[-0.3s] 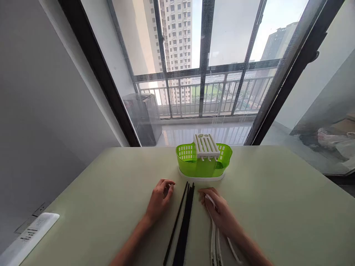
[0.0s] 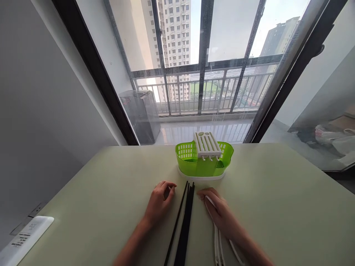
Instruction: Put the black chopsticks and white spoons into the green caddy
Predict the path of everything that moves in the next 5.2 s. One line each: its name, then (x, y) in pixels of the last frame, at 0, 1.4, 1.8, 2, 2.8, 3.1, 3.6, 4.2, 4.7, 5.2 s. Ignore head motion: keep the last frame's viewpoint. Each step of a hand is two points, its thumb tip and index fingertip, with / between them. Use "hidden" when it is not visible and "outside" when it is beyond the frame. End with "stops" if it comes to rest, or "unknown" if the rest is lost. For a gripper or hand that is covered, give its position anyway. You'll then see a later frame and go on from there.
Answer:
pair of black chopsticks: (177, 221) (176, 223) (175, 224) (174, 222) (160, 199) (161, 197) (163, 195) (169, 198) (172, 199) (175, 195)
left hand: (175, 188)/(177, 188) (181, 208)/(185, 195) (179, 209)/(185, 196) (179, 208)/(184, 196) (169, 194)/(167, 194) (170, 192)/(167, 193) (170, 193)/(169, 191) (172, 199)/(172, 195) (173, 202)/(174, 197) (175, 202)/(183, 200)
right hand: (206, 198)/(199, 196) (206, 197)/(203, 195) (212, 192)/(211, 190) (218, 188)/(217, 187) (219, 189)/(218, 186) (220, 189)/(219, 187) (217, 183)/(218, 168) (220, 187)/(220, 174) (208, 199)/(207, 188) (174, 188)/(177, 200)

